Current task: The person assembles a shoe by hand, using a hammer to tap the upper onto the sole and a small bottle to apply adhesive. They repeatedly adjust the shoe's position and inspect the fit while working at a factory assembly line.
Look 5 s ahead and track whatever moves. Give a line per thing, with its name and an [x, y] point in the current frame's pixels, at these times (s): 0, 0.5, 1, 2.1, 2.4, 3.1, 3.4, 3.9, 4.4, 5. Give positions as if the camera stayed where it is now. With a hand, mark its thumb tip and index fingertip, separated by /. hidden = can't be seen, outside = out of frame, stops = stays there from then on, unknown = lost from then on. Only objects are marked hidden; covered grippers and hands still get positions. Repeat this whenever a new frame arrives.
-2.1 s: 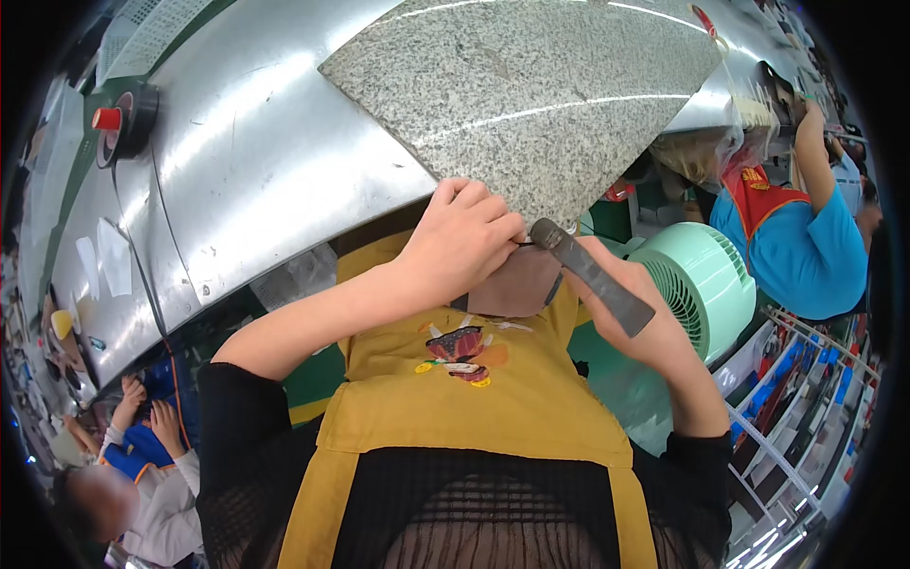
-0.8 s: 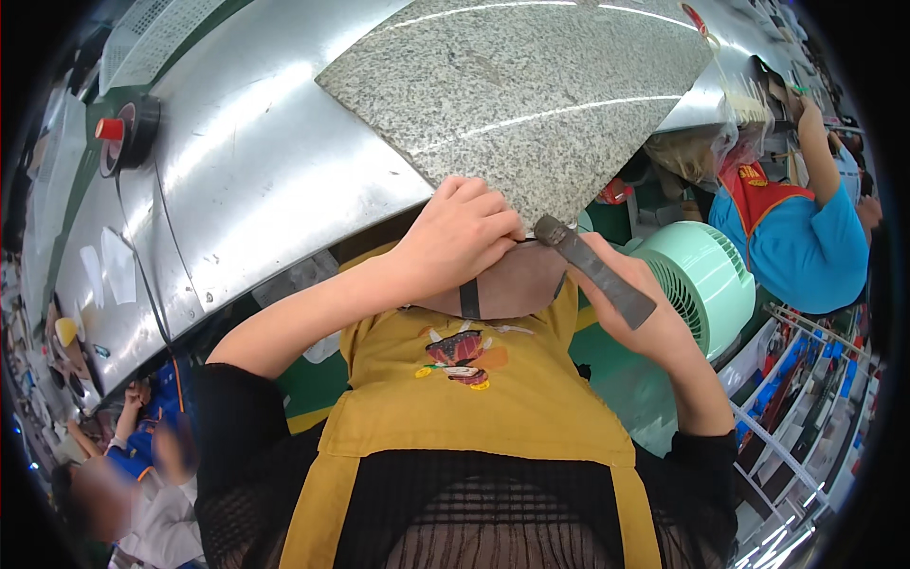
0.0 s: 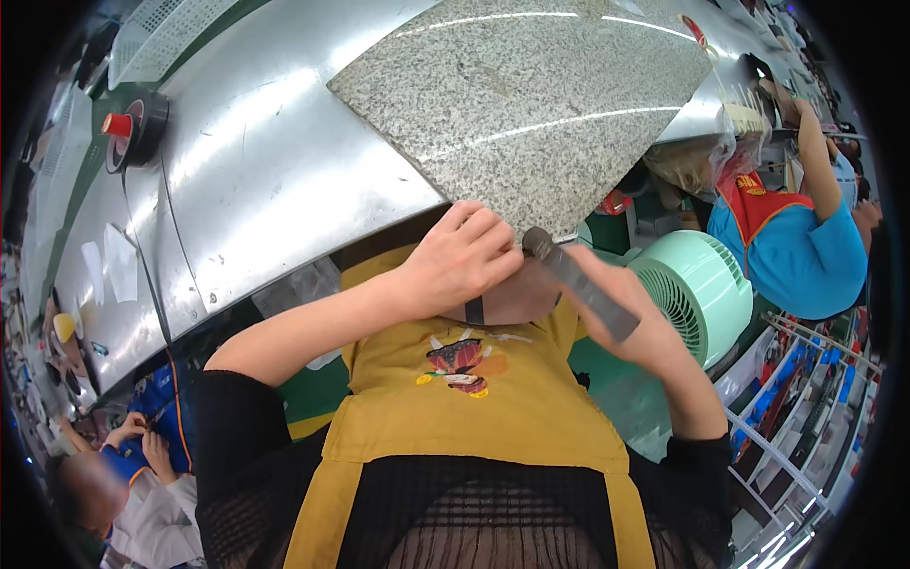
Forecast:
cobbler's hammer: [577, 280] [590, 260] [624, 254] [601, 252] [589, 275] [573, 284] [564, 285] [577, 279] [621, 246] [594, 169]
brown shoe upper: [512, 296] [511, 289] [525, 285] [512, 290] [511, 295] [512, 295] [500, 294] [496, 297] [500, 318] [493, 318]
left hand: [494, 263]/[509, 249] [497, 247]/[503, 244] [522, 243]/[527, 236] [485, 255]/[506, 247] [489, 261]/[511, 250] [487, 261]/[504, 254] [486, 258]/[498, 249] [487, 263]/[482, 251] [511, 268]/[504, 264] [512, 265]/[508, 267]
right hand: [570, 278]/[559, 258] [573, 278]/[561, 245] [602, 272]/[593, 250] [585, 263]/[574, 238] [578, 275]/[566, 253] [565, 278]/[559, 259] [562, 291]/[547, 256] [558, 281]/[553, 260] [603, 264]/[595, 265] [594, 181]/[596, 155]

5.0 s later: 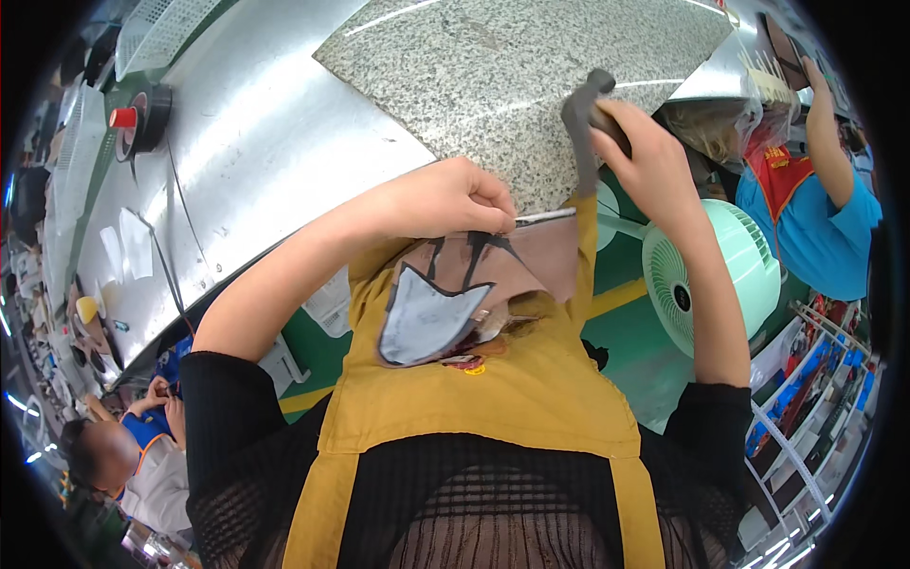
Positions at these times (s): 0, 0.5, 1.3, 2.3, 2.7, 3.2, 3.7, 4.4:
cobbler's hammer: [594, 122] [571, 101] [571, 101] [583, 217] [601, 208] [568, 223] [578, 216] [568, 231]
brown shoe upper: [486, 282] [479, 312] [514, 244] [506, 251] [503, 250] [497, 254] stops
left hand: [505, 226]/[504, 229] [501, 264]/[502, 260] [516, 207]/[523, 199] [501, 213]/[512, 200] [495, 220]/[509, 209] [495, 217]/[502, 201] [485, 223]/[501, 210] [500, 241]/[505, 215]
right hand: [596, 135]/[597, 108] [532, 295]/[532, 271] [577, 158]/[585, 137] [574, 226]/[562, 194] [585, 225]/[573, 198] [561, 247]/[549, 205] [571, 237]/[557, 195] [565, 241]/[545, 207]

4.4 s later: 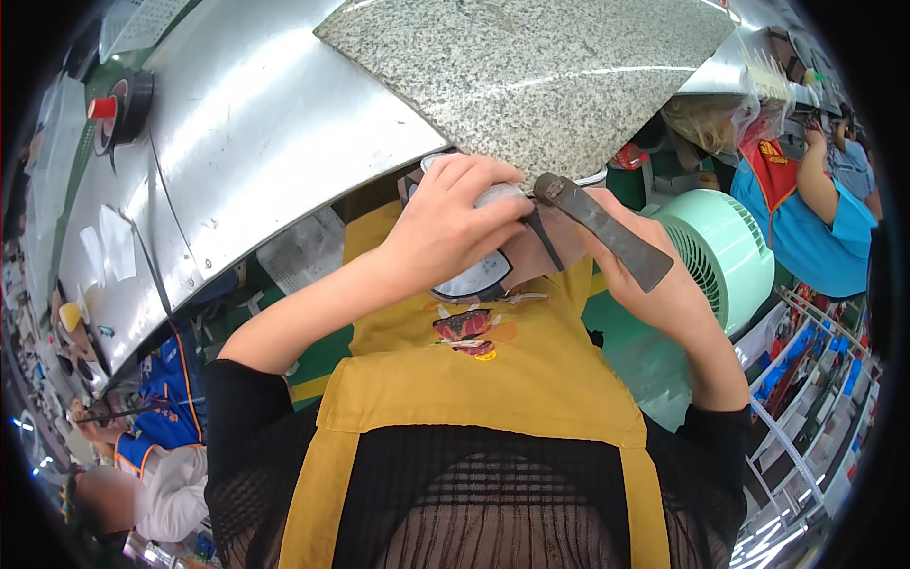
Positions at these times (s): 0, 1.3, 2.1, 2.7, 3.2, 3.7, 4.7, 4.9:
cobbler's hammer: [599, 225] [634, 195] [618, 90] [630, 107] stops
brown shoe upper: [518, 248] [530, 232] [519, 234] [508, 263] [474, 305] [404, 346] [500, 82] [504, 84]
left hand: [516, 231]/[524, 204] [518, 254]/[531, 223] [482, 212]/[510, 189] [476, 238]/[506, 231] [444, 312]/[468, 295] [396, 353]/[371, 311] [421, 168]/[431, 159] [455, 166]/[473, 141]
right hand: [587, 232]/[568, 197] [595, 227]/[581, 183] [616, 98]/[614, 74] [576, 246]/[582, 230] [522, 298]/[529, 279] [467, 341]/[464, 306] [582, 162]/[576, 136] [582, 159]/[570, 130]

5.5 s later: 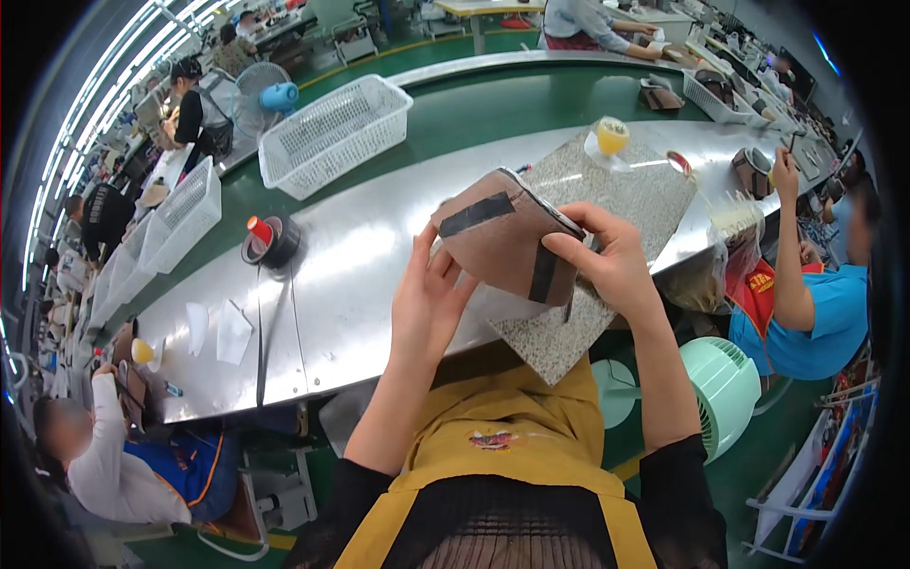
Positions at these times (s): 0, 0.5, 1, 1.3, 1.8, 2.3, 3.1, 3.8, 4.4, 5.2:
brown shoe upper: [509, 236] [484, 234] [496, 257] [492, 273] [497, 277] [492, 220] [495, 300] [499, 318] [496, 320] [488, 314]
left hand: [417, 239]/[448, 220] [464, 239]/[470, 211] [473, 244]/[470, 213] [491, 254]/[474, 219] [494, 256]/[483, 226] [435, 221]/[450, 198] [488, 359]/[509, 330] [477, 327]/[497, 314] [495, 330]/[491, 307] [483, 316]/[488, 299]
right hand: [549, 245]/[549, 224] [540, 208]/[524, 193] [533, 246]/[527, 233] [542, 243]/[528, 234] [547, 247]/[528, 239] [551, 239]/[541, 226] [537, 350]/[541, 342] [543, 362]/[545, 348] [545, 318]/[539, 318] [528, 329]/[533, 328]

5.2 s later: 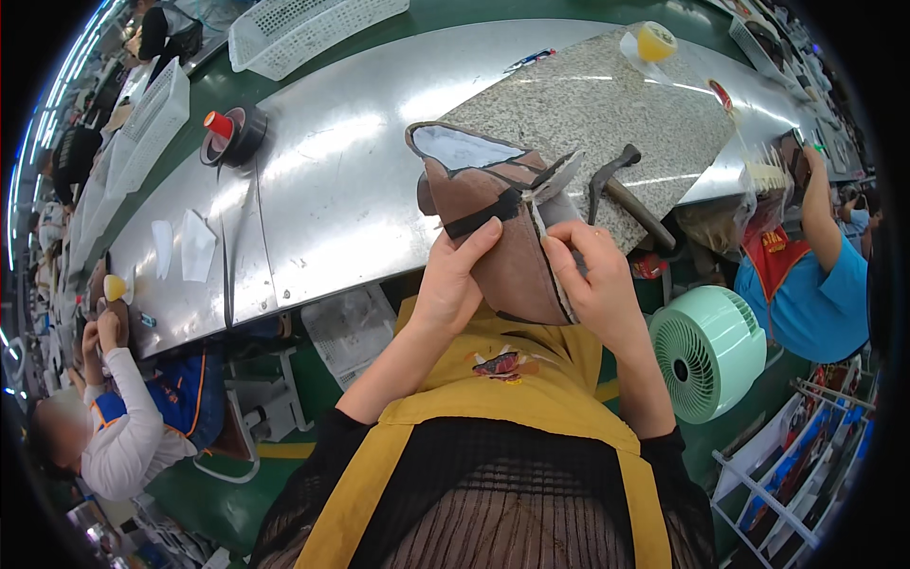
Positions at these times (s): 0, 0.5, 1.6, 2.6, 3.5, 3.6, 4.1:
brown shoe upper: [498, 220] [493, 213] [458, 189] [553, 161] [495, 152] [497, 165] [521, 165]
left hand: [491, 223]/[497, 200] [466, 202]/[476, 186] [387, 146]/[416, 132] [527, 266]/[531, 215] [360, 165]/[393, 140] [357, 174]/[391, 146] [395, 177]/[426, 164]
right hand: [547, 247]/[552, 246] [516, 282]/[533, 267] [516, 293]/[513, 273] [563, 251]/[562, 225] [571, 179]/[597, 135] [581, 155]/[590, 132] [599, 178]/[603, 141]

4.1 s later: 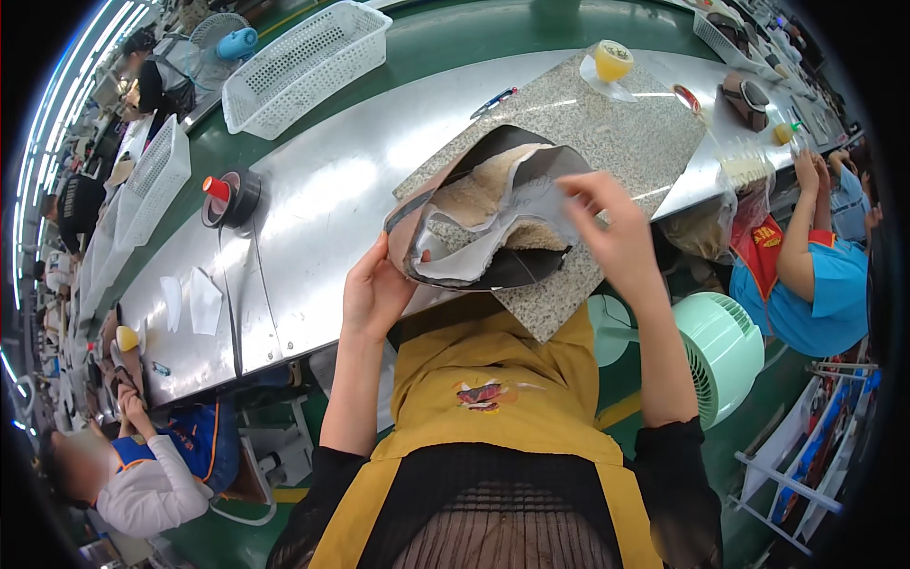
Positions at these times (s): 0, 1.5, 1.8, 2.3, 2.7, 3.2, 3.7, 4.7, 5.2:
brown shoe upper: [488, 211] [492, 232] [481, 226] [489, 210] [496, 221] [457, 191] [446, 205] [545, 246] [464, 10]
left hand: [377, 234]/[404, 219] [390, 242]/[419, 221] [412, 265]/[425, 240] [504, 300]/[487, 287] [491, 258]/[509, 246] [446, 257]/[436, 204] [437, 248]/[428, 207] [317, 274]/[308, 250] [305, 274]/[285, 256]
right hand: [563, 212]/[563, 176] [506, 217]/[519, 225] [539, 145]/[512, 151] [570, 152]/[544, 148] [541, 212]/[534, 177] [518, 280]/[511, 242] [493, 278]/[491, 238] [563, 191]/[544, 177] [583, 77]/[575, 64]

